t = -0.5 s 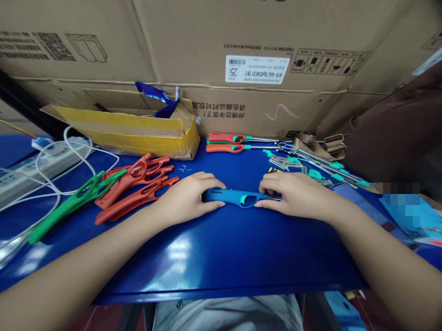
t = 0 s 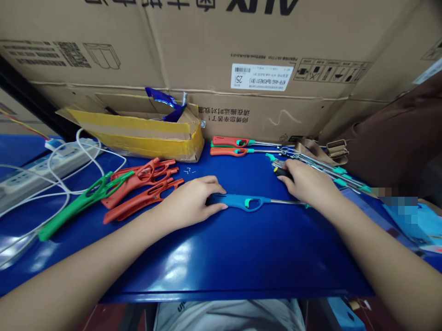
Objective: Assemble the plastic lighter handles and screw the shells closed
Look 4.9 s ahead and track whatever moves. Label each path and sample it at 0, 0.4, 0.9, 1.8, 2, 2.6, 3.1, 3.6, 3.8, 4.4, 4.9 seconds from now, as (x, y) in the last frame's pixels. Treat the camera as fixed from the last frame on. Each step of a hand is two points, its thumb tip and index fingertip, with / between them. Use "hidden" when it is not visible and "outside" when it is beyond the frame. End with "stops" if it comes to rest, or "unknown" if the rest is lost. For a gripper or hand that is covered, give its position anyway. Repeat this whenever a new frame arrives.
blue plastic lighter: (246, 202) (248, 204) (236, 204) (257, 206) stops
black and yellow screwdriver: (282, 170) (262, 168) (223, 186) (270, 166) (269, 171) (268, 172) (271, 171) (271, 173) (271, 174) (269, 177) (269, 184)
small metal screw: hidden hidden hidden (234, 189) (236, 195) (234, 195) (233, 194) (234, 197) (234, 198) (234, 202) hidden
left hand: (225, 206)/(227, 198) (226, 210)/(228, 202) (226, 212)/(228, 203) (242, 217)/(240, 196) (243, 209)/(239, 186) (241, 199)/(240, 201) (238, 198)/(238, 200) (237, 201)/(239, 203) (237, 201)/(239, 204) (236, 205)/(238, 205) (244, 217)/(242, 202)
right hand: (281, 176)/(284, 172) (265, 176)/(263, 161) (232, 193)/(221, 180) (296, 141)/(282, 155) (289, 148)/(280, 162) (291, 145)/(280, 164) (291, 148)/(283, 160) (297, 152)/(285, 159) (299, 153)/(285, 159) (295, 156)/(282, 160) (286, 176)/(277, 167)

